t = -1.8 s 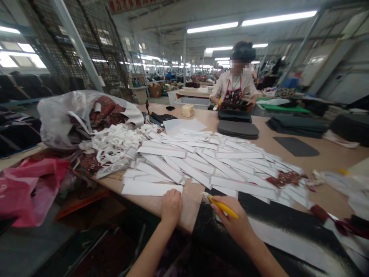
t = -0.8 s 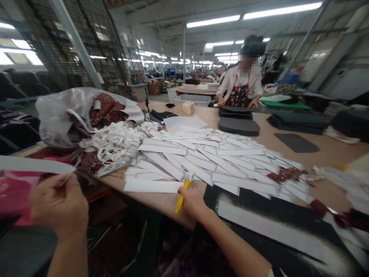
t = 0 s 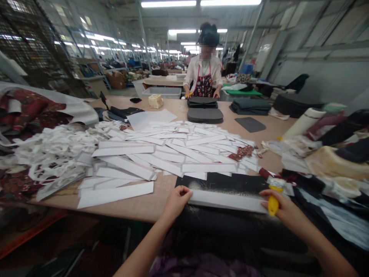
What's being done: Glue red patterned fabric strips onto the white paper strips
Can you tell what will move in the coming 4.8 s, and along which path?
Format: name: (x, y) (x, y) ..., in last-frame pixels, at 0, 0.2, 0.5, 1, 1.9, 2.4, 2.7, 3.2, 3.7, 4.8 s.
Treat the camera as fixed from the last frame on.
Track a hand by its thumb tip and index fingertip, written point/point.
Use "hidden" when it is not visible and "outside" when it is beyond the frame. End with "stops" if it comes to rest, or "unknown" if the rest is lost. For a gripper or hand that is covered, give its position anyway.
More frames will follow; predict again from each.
yellow-handled glue brush: (274, 199) (272, 199) (270, 199) (269, 199) (295, 211) (216, 188) (194, 183) (285, 188) (304, 205) (272, 205)
white paper strip: (228, 201) (227, 201) (229, 201) (223, 201) (224, 200) (224, 202) (229, 204) (224, 201) (220, 200) (215, 199)
left hand: (191, 192)/(189, 195) (191, 195)/(190, 198) (191, 195)/(190, 199) (192, 195)/(189, 198) (203, 210)/(208, 204) (215, 216)/(218, 205) (216, 217)/(218, 207) (217, 211)/(219, 209) (232, 204)/(231, 208) (244, 188)/(243, 190)
right hand: (261, 202)/(259, 196) (261, 202)/(259, 196) (259, 203)/(257, 197) (267, 206)/(258, 196) (288, 205)/(282, 205) (211, 190)/(209, 189) (191, 184)/(192, 185) (277, 190)/(281, 196) (295, 201)/(289, 196) (269, 206)/(262, 198)

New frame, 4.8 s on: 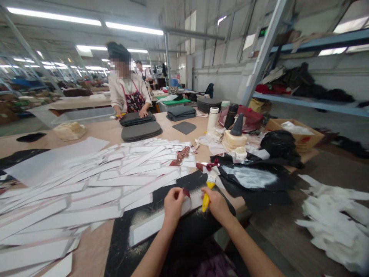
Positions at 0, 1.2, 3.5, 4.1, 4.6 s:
yellow-handled glue brush: (208, 192) (199, 193) hidden (78, 266) (75, 259)
white paper strip: (163, 219) hidden (105, 192) stops
white paper strip: (59, 269) (59, 269) (59, 269) outside outside
red patterned fabric strip with pale backing: (186, 193) outside hidden hidden hidden
left hand: (183, 191)/(184, 193) outside (90, 262)/(91, 260) outside outside/(66, 276)
right hand: (206, 195)/(201, 190) (195, 200)/(195, 194) unknown

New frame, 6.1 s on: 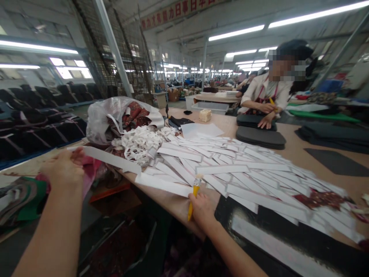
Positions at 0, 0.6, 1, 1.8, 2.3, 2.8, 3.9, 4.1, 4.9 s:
yellow-handled glue brush: (194, 198) (220, 186) (293, 232) outside outside outside outside (289, 233) (283, 215)
white paper strip: (111, 159) (197, 179) (273, 217) (298, 258) (298, 258) (286, 251) (291, 252) (285, 251) (281, 248)
left hand: (75, 152)/(68, 151) (186, 179)/(188, 174) (259, 206)/(253, 204) (236, 221)/(234, 225) (234, 222)/(233, 226) (235, 221)/(231, 224) (254, 250)/(260, 243) (266, 265)/(272, 255) (267, 265)/(271, 255)
right hand: (194, 201)/(190, 199) (207, 193)/(209, 181) (268, 229)/(268, 215) outside outside outside outside (278, 230)/(275, 227) (272, 216)/(276, 220)

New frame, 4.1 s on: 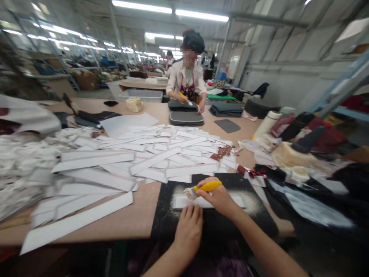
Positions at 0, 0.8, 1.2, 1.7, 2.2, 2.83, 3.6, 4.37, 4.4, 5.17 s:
yellow-handled glue brush: (204, 188) (202, 176) (240, 184) (266, 188) (269, 192) (239, 192) hidden (223, 191) (222, 191) (203, 189)
white paper strip: (205, 202) (203, 201) (205, 201) (203, 200) (203, 201) (199, 200) (145, 195) (82, 188) stops
left hand: (198, 218)/(201, 208) (199, 217)/(201, 208) (198, 216)/(201, 208) (221, 200)/(220, 203) (237, 196)/(236, 199) (225, 199)/(224, 188) (79, 170)/(72, 172) (119, 192)/(123, 184) (127, 194)/(132, 186) (174, 212)/(177, 208)
right hand: (198, 190)/(197, 188) (196, 181)/(199, 182) (232, 184)/(232, 186) (262, 186)/(260, 188) (264, 191)/(259, 187) (233, 195)/(235, 191) unknown

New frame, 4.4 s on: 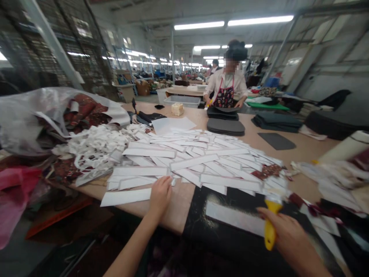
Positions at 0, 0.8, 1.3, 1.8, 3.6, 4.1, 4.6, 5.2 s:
yellow-handled glue brush: (272, 219) (245, 208) (224, 204) (232, 209) outside (264, 207) (242, 207) (227, 200)
red patterned fabric strip with pale backing: (239, 219) (239, 219) (250, 223) (253, 225) (322, 189) (312, 194) stops
left hand: (170, 187)/(174, 181) (209, 219)/(213, 217) (206, 218)/(208, 212) (207, 217)/(212, 211) unknown
right hand: (264, 224)/(249, 211) (237, 204)/(232, 198) (224, 211)/(220, 209) (231, 212)/(224, 205) outside (260, 209)/(256, 205) (238, 206)/(234, 207) (220, 202)/(221, 204)

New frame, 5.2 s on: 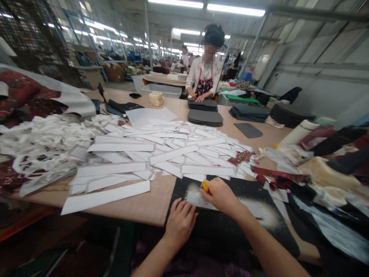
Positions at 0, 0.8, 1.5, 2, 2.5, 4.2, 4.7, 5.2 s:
yellow-handled glue brush: (205, 187) (265, 196) (225, 194) (195, 192) (143, 185) (155, 198) (199, 205) (266, 203)
white paper strip: (107, 196) (107, 196) (107, 196) (107, 196) (120, 196) outside (181, 196) (226, 205)
left hand: (195, 212)/(198, 207) (196, 213)/(199, 207) (191, 211)/(194, 206) (146, 191)/(147, 191) (151, 202)/(154, 200) outside (167, 193)/(164, 193) (191, 197)/(189, 199)
right hand: (199, 190)/(200, 192) (258, 197)/(255, 198) unknown

